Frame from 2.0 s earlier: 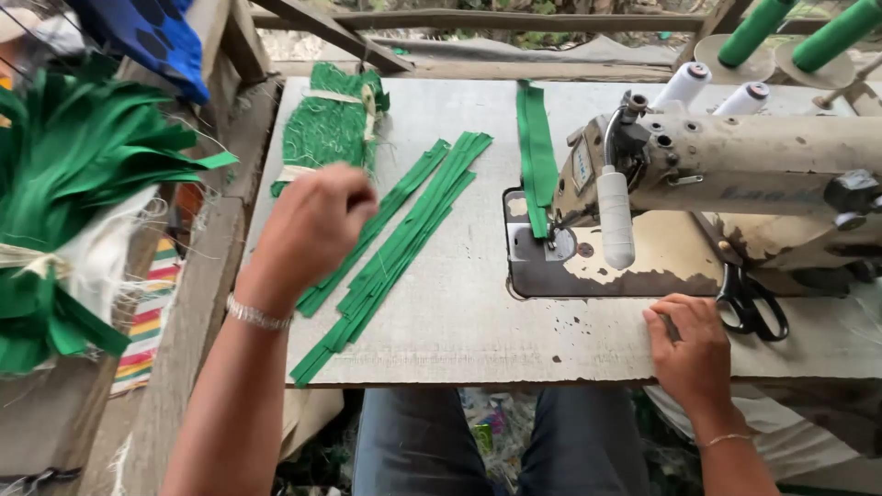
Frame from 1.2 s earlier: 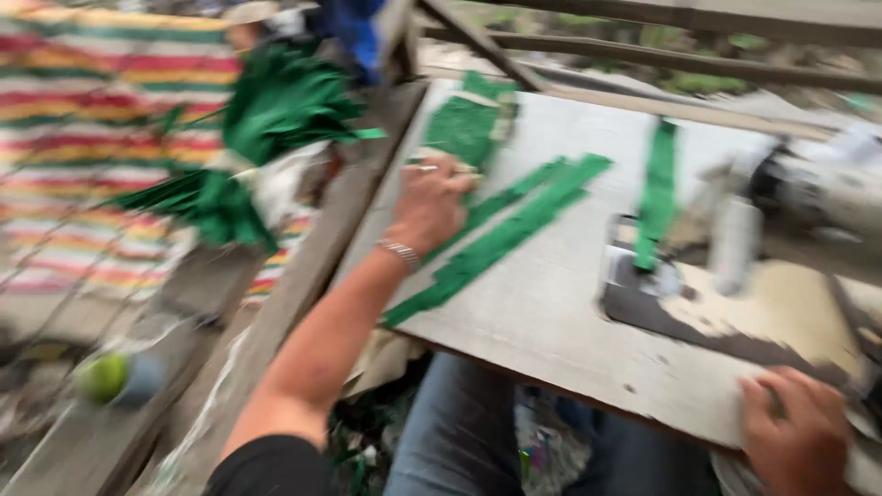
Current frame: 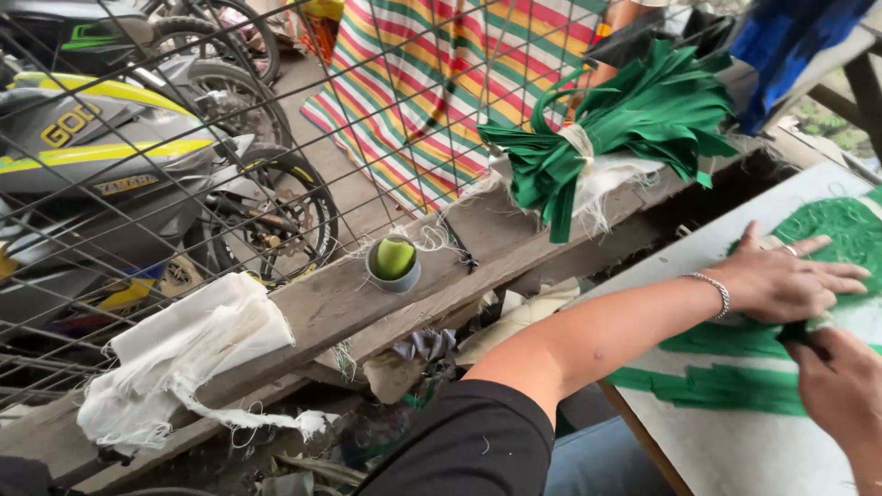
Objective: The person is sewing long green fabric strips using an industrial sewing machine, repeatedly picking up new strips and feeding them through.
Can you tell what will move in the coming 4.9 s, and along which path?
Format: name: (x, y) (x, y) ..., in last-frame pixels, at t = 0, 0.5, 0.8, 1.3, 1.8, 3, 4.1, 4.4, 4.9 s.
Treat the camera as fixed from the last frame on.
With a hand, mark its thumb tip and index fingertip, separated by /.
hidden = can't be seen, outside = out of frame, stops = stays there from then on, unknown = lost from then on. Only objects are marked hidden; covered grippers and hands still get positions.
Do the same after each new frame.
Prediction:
wide green fabric strip: (797, 332) outside outside outside outside stops
narrow green zipper strip: hidden hidden hidden hidden (830, 387) outside outside outside outside
left hand: (830, 297)/(869, 289) (862, 324)/outside outside (747, 387)/(746, 372) (745, 377)/(746, 361) outside outside outside outside
right hand: (788, 343)/(793, 352) outside outside outside outside outside outside outside outside

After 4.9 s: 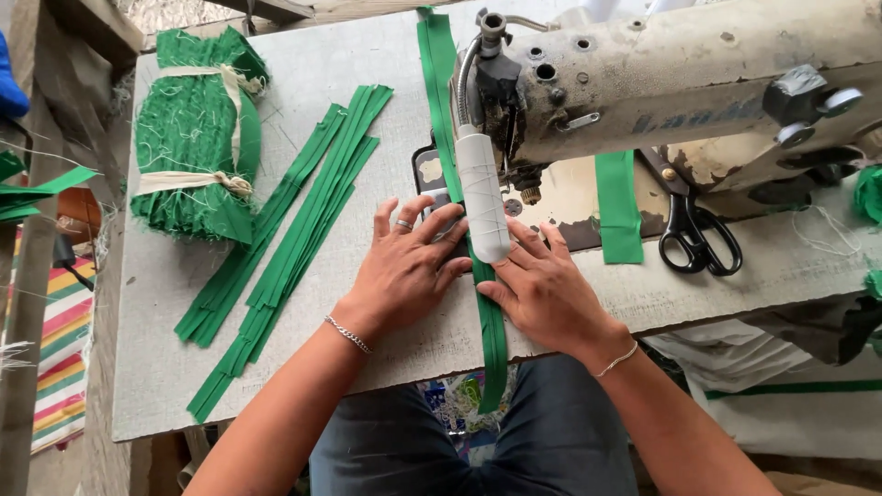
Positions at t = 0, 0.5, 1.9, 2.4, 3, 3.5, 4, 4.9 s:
wide green fabric strip: (617, 196) (617, 196) (620, 185) (601, 326) (556, 383) (570, 404) (574, 396) (631, 435)
left hand: (472, 262)/(468, 225) (479, 265)/(467, 225) (421, 244)/(429, 211) (583, 385)/(598, 335) (492, 325)/(489, 310) (477, 327)/(480, 317) (415, 364)/(418, 362) (602, 437)/(599, 435)
right hand: (478, 287)/(484, 254) (478, 288)/(481, 251) (605, 239)/(621, 228) (582, 373)/(586, 362) (632, 397)/(624, 385) (641, 393)/(621, 373) (692, 375)/(692, 378) (719, 437)/(713, 440)

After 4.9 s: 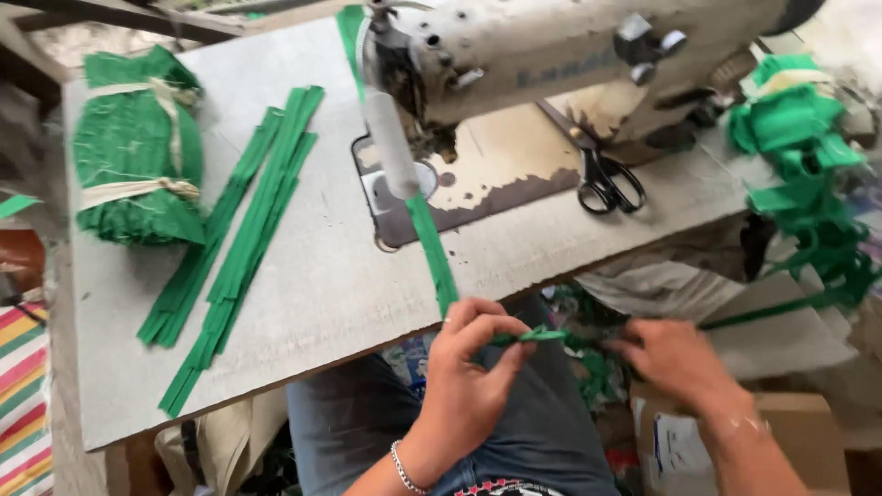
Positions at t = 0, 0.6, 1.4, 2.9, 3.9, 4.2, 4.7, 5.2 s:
wide green fabric strip: (554, 338) (501, 343) (504, 341) (469, 251) (456, 258) (457, 262) stops
narrow green zipper strip: (442, 282) (442, 282) (442, 282) (432, 254) (437, 266) stops
left hand: (528, 340)/(524, 337) (493, 322)/(485, 337) (496, 339)/(486, 341) (448, 254)/(450, 238) (428, 250)/(416, 214) (426, 253)/(410, 205) (429, 251)/(414, 205) (428, 245)/(418, 204)
right hand: (648, 350)/(645, 354) (505, 334)/(507, 313) (489, 359)/(485, 361) (490, 243)/(462, 238) (450, 215)/(432, 210) (460, 250)/(434, 212) (460, 225)/(428, 205) (459, 239)/(458, 228)

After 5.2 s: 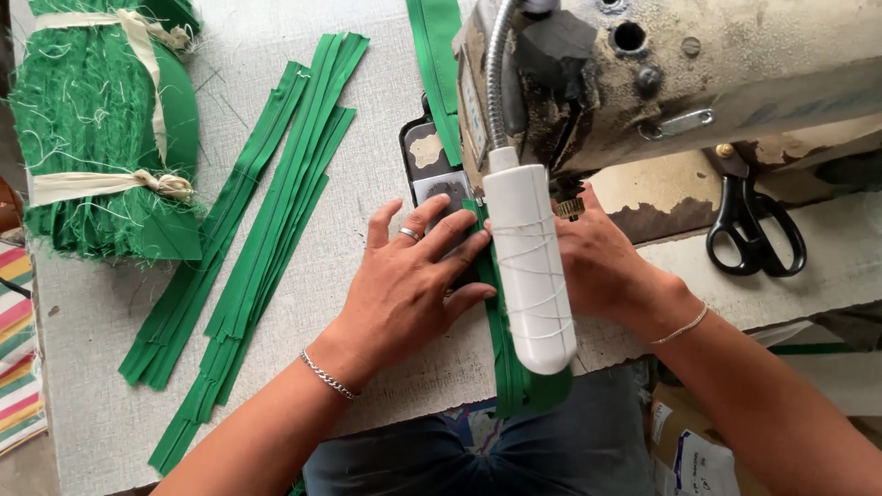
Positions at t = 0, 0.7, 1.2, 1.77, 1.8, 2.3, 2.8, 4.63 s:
wide green fabric strip: (526, 314) (533, 316) (534, 317) (536, 315) (538, 314) (545, 315) (545, 318) (533, 308)
left hand: (491, 290)/(486, 233) (491, 288)/(479, 232) (487, 287)/(480, 233) (481, 281)/(476, 246) (482, 282)/(476, 245) (480, 276)/(470, 256) (478, 277)/(471, 254) (476, 256)/(475, 236)
right hand: (525, 267)/(525, 253) (519, 250)/(548, 253) (524, 245)/(544, 250) (517, 245)/(540, 252) (516, 248)/(543, 253) (528, 231)/(521, 240) (527, 230)/(520, 234) unknown

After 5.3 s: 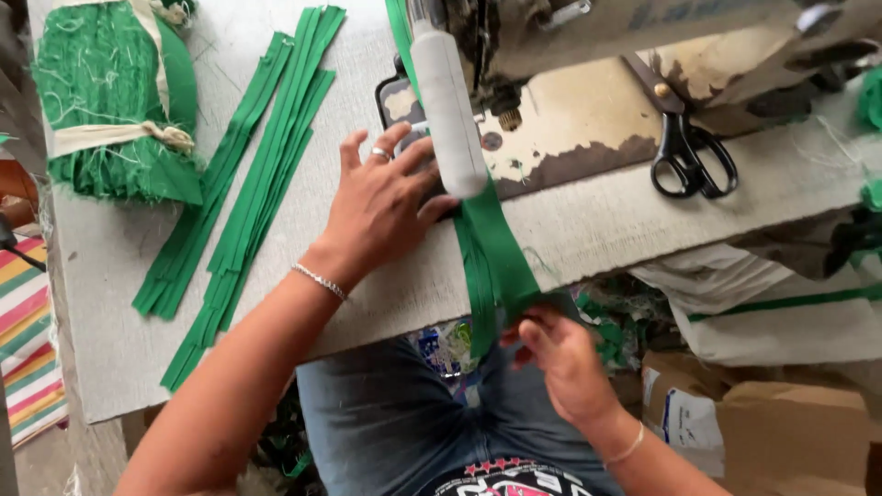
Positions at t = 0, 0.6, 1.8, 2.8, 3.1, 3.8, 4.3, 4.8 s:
wide green fabric strip: (493, 234) (500, 252) (480, 237) (481, 242) (481, 240) (484, 246) (489, 249) (493, 248)
narrow green zipper strip: (470, 245) (467, 271) (462, 262) (466, 273) (467, 275) (472, 279) (476, 280) (479, 277)
left hand: (450, 207)/(446, 170) (511, 334)/(516, 334) (498, 349)/(500, 362) (508, 363)/(497, 394) (513, 378)/(478, 398) (470, 327)/(467, 278) (469, 273)/(465, 219) (470, 276)/(469, 219)
right hand: (525, 334)/(518, 325) (543, 338)/(536, 348) (504, 344)/(493, 333) (508, 354)/(491, 340) (511, 357)/(495, 343) (512, 355)/(497, 345) (507, 353)/(505, 349) (505, 338)/(506, 340)

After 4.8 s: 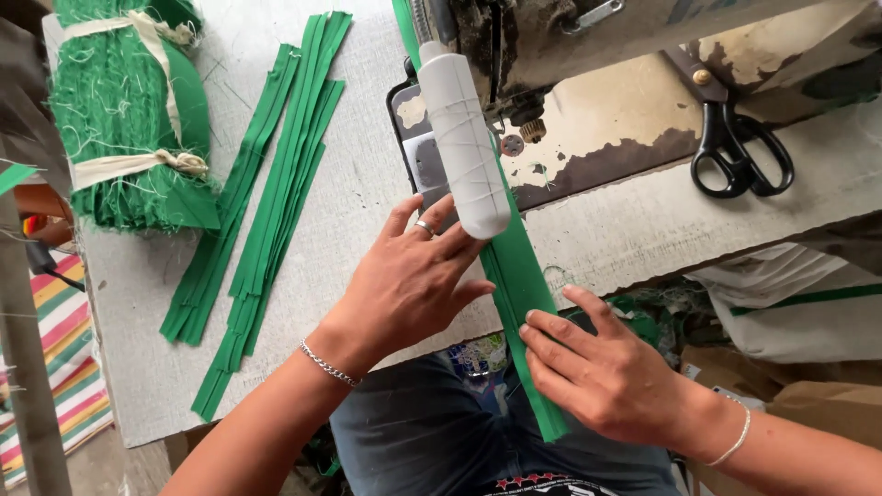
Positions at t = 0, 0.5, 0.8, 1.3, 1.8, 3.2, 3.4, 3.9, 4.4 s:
wide green fabric strip: (515, 259) (505, 188) (500, 172) (488, 124) (458, 120) (465, 111) (463, 111) (455, 118) (453, 113)
narrow green zipper strip: (502, 292) (486, 215) (484, 198) (469, 130) (443, 141) stops
left hand: (491, 288)/(489, 228) (488, 268)/(480, 231) (481, 259)/(479, 239) (461, 218)/(447, 214) (464, 213)/(473, 207) (483, 217)/(479, 218) (478, 212)/(476, 213) (466, 213)/(472, 205) (473, 195)/(472, 187)
right hand: (531, 358)/(533, 359) (502, 276)/(508, 281) (497, 259)/(511, 271) (492, 203)/(497, 207) (518, 207)/(498, 192) (515, 205)/(493, 186) (511, 201)/(489, 189) (514, 187)/(492, 182) (513, 193)/(501, 174)

